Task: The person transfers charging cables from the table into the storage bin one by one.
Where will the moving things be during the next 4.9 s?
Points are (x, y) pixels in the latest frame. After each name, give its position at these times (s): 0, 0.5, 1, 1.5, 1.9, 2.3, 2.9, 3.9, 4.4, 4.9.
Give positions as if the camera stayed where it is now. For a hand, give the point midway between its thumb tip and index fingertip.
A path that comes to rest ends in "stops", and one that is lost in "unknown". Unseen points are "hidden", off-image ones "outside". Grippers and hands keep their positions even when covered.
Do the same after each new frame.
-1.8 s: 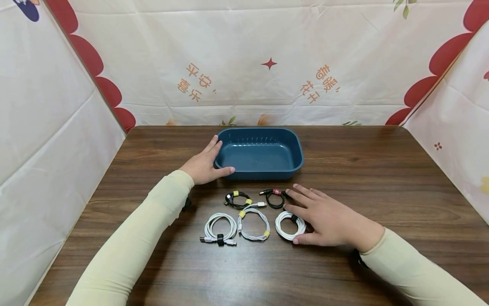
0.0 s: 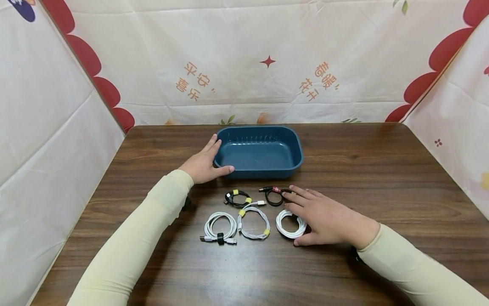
white coiled cable with black strap: (291, 224) (291, 224) (291, 223) (292, 223) (292, 224) (292, 221) (293, 217) (295, 208) (296, 201) (296, 197)

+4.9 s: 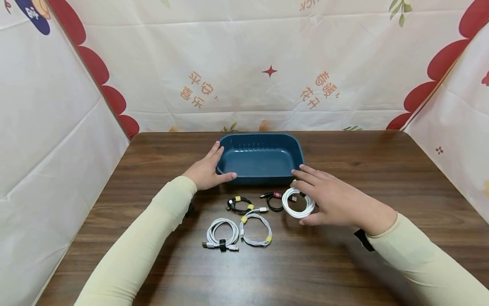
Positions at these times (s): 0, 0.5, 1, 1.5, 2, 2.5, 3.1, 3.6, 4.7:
white coiled cable with black strap: (298, 202) (296, 193) (298, 185) (299, 179) (296, 175) (293, 169) (292, 163) (288, 159) (279, 160)
right hand: (303, 203) (301, 195) (302, 189) (302, 182) (300, 178) (298, 172) (298, 166) (294, 162) (285, 162)

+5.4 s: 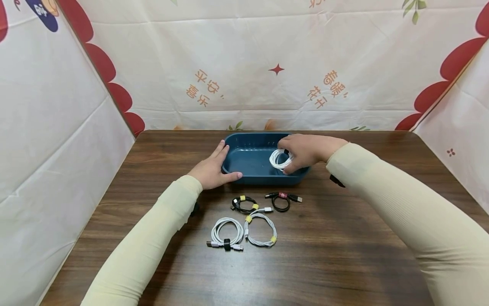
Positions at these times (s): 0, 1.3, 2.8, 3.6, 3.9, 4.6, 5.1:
white coiled cable with black strap: (281, 159) (269, 155) (250, 152) (245, 156) (244, 158) stops
right hand: (288, 160) (276, 157) (256, 154) (251, 158) (251, 160) (252, 158) (252, 152)

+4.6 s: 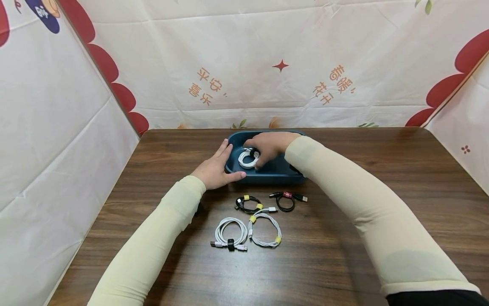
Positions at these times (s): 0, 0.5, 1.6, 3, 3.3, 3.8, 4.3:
right hand: (256, 157) (256, 151) (268, 150) (298, 191) (297, 204) (287, 222) (276, 232)

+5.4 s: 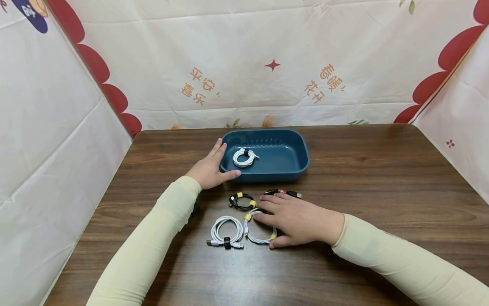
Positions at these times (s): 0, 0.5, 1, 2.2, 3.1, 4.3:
white coiled cable with yellow straps: (261, 226) (260, 225) (260, 224) (262, 208) (266, 185) (267, 156)
right hand: (268, 231) (268, 231) (268, 229) (272, 215) (275, 191) (275, 163)

